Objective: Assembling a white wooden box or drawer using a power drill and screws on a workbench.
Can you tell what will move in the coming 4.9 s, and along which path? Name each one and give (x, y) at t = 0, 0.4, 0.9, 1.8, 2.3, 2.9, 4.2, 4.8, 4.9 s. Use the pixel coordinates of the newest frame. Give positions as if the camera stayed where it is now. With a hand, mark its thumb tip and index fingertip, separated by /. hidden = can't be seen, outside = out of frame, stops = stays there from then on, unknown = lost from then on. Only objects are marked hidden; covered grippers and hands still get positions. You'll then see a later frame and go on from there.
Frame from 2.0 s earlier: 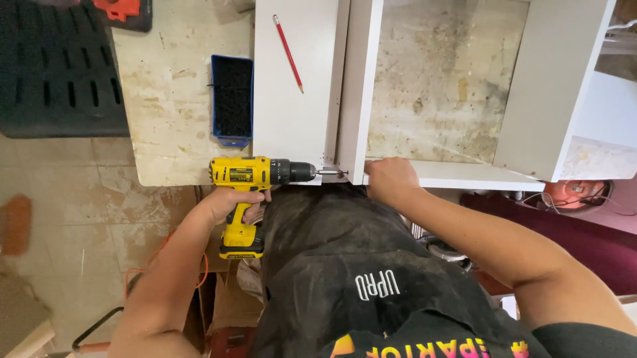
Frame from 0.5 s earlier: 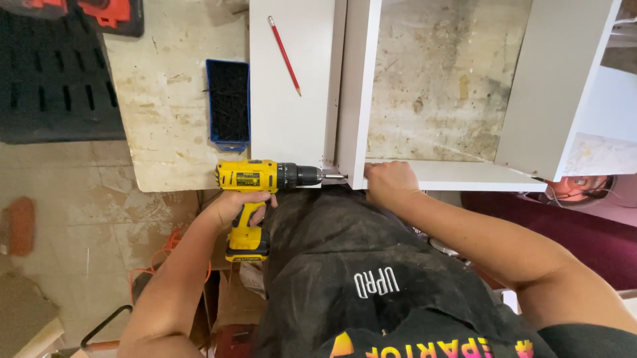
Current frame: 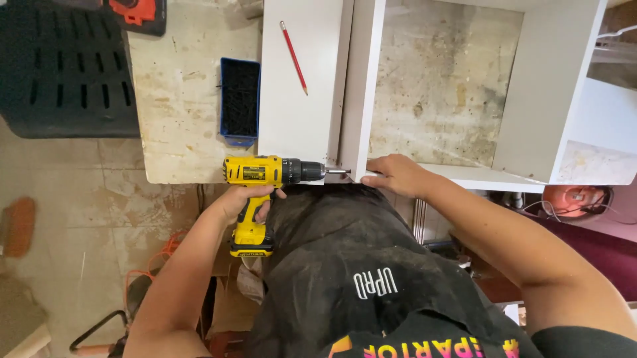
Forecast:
worn reddish sandpaper piece: hidden hidden hidden (359, 183) (428, 123) (396, 89) stops
left hand: (276, 181)/(265, 210) (278, 188)/(270, 204) (279, 189)/(268, 207) (277, 185)/(271, 199) (277, 184)/(271, 201) (278, 194)/(269, 207) (272, 188)/(256, 203) (269, 183)/(266, 198) (270, 184)/(267, 198)
right hand: (362, 179)/(366, 176) (366, 184)/(376, 177) (360, 181)/(367, 154) (344, 196)/(351, 190) (432, 159)/(445, 147) (371, 189)/(375, 170) (380, 189)/(378, 178) stops

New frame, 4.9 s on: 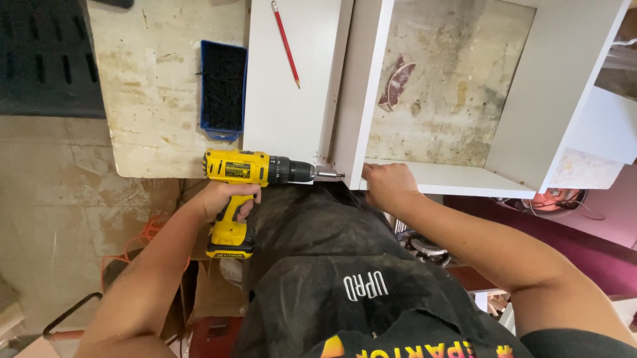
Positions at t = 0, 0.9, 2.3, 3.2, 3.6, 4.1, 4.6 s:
yellow cordless drill: (239, 180) (232, 185) (143, 110) (153, 115) stops
white wooden box frame: (463, 89) (466, 90) (459, 95) (443, 80) (442, 79) (441, 77) (449, 68)
left hand: (259, 186)/(255, 201) (249, 199)/(251, 209) (165, 132)/(146, 127) (300, 200)/(287, 192) (334, 160)/(332, 162) stops
right hand: (373, 193)/(370, 177) (354, 193)/(360, 179) (353, 184)/(373, 180) (365, 198)/(341, 168) (364, 200)/(335, 170) (365, 198)/(335, 167) (362, 184)/(374, 169)

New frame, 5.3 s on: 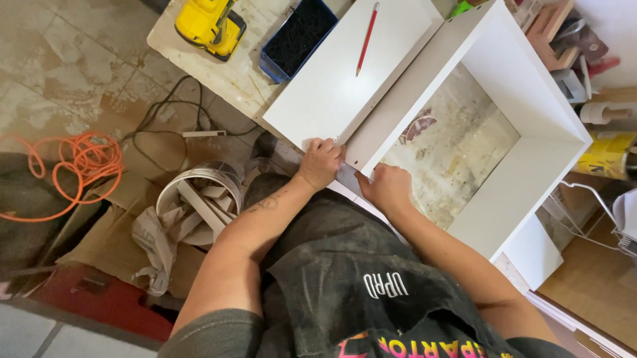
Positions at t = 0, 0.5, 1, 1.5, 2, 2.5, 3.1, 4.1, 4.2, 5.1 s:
orange and black cordless drill: outside outside outside outside outside outside outside outside outside (258, 132)
white wooden box frame: (468, 131) (466, 132) (467, 133) (469, 136) (474, 137) (478, 132) (476, 131) (472, 124) (471, 128) (460, 158)
white wooden panel: (353, 72) (353, 72) (355, 70) (353, 68) (369, 56) (355, 68) stops
left hand: (341, 155)/(338, 159) (334, 157)/(332, 160) (341, 158)/(339, 156) (312, 143)/(295, 142) (328, 132)/(316, 126) (291, 125)/(291, 123) outside outside outside (266, 150)/(262, 150)
right hand: (355, 177)/(379, 182) (356, 178)/(379, 184) (358, 180)/(377, 185) (356, 180)/(375, 186) (361, 179)/(371, 179) (359, 178)/(372, 178) (356, 167)/(374, 181) (362, 163)/(373, 169) (361, 162)/(372, 171) (350, 191)/(367, 193)

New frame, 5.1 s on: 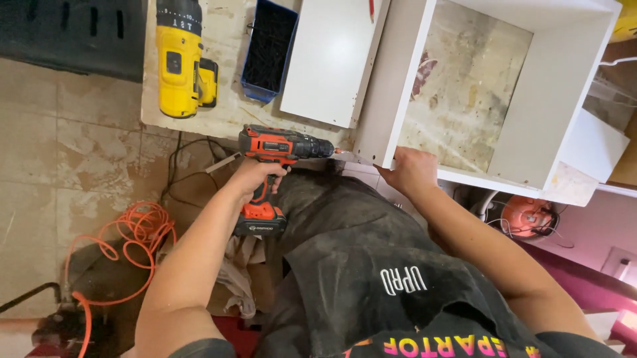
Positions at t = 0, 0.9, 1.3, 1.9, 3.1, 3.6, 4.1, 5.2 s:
orange and black cordless drill: (273, 159) (279, 156) (279, 150) (281, 147) (270, 157) (269, 157) (285, 172) (284, 159)
white wooden box frame: (480, 92) (481, 88) (479, 86) (479, 86) (474, 74) (474, 72) (482, 76) (481, 83)
left hand: (287, 170)/(283, 173) (293, 169)/(295, 168) (292, 165)/(290, 166) (291, 164)/(290, 164) (293, 166)/(291, 166) (291, 167)/(287, 165) (299, 174)/(295, 174) (299, 171)/(300, 171)
right hand: (379, 169)/(397, 164) (375, 166)/(397, 163) (376, 189)/(371, 178) (371, 186)/(368, 186) (377, 169)/(409, 168) (372, 166)/(404, 165) (381, 166)/(404, 164) (379, 166)/(400, 168)

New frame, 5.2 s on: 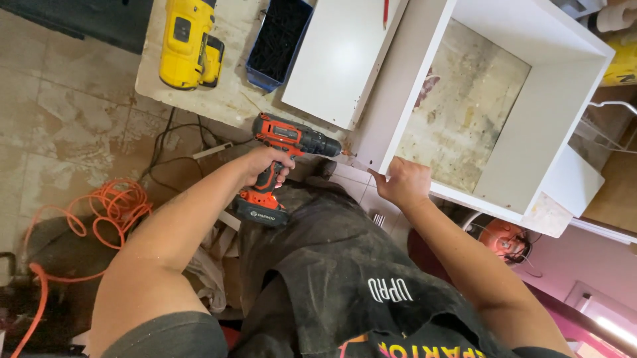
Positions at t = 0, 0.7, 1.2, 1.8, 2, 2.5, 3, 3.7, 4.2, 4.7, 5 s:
orange and black cordless drill: (279, 149) (282, 148) (284, 147) (284, 147) (277, 141) (265, 199) outside outside outside outside outside
white wooden box frame: (478, 105) (481, 106) (482, 105) (480, 103) (480, 102) (492, 105) (467, 95) stops
small black screw: hidden hidden hidden hidden hidden hidden hidden hidden hidden (308, 24) (311, 85)
left hand: (292, 165)/(292, 165) (295, 164)/(295, 166) (297, 163)/(297, 165) (298, 164)/(298, 166) (288, 157)/(288, 159) (288, 223)/(278, 231) outside outside outside outside (215, 78)/(201, 44)
right hand: (372, 171)/(392, 176) (372, 171)/(392, 175) (372, 170)/(391, 176) (372, 168)/(392, 175) (373, 167)/(392, 174) (372, 174)/(393, 175) (357, 121)/(362, 119) (288, 32)/(288, 32) (293, 23)/(292, 25) (311, 23)/(307, 11) (317, 80)/(315, 77)

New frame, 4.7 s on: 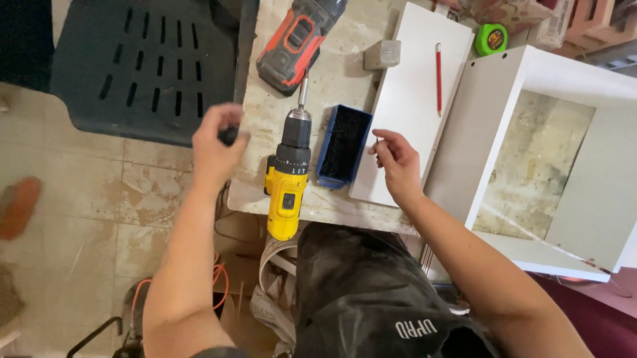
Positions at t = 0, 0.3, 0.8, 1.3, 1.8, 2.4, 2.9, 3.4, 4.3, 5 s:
yellow cordless drill: (288, 179) (288, 180) (284, 254) (310, 266) (326, 252) (345, 242) (347, 241) (343, 237) (346, 238) (353, 241)
white wooden box frame: (535, 161) (535, 161) (535, 161) (535, 161) (535, 161) (535, 161) (535, 161) (535, 161) (560, 200) (559, 199)
small black screw: (377, 146) (386, 201) (379, 250) (409, 243) (409, 237) (417, 234) (418, 233) (419, 232) (424, 239) (426, 236)
left hand: (254, 135)/(244, 111) (300, 205)/(285, 177) (308, 259)/(294, 248) (319, 277)/(298, 291) (342, 259)/(322, 281) (359, 250)/(342, 269) (360, 250)/(348, 266) (356, 246)/(354, 252) (354, 241)/(350, 246) (358, 244)/(358, 252)
right hand: (380, 145)/(375, 136) (391, 195)/(389, 193) (381, 250)/(383, 246) (409, 245)/(410, 241) (405, 237)/(404, 235) (414, 232)/(413, 231) (414, 232)/(413, 231) (417, 231)/(414, 232) (453, 257)/(455, 241) (453, 256)/(453, 243)

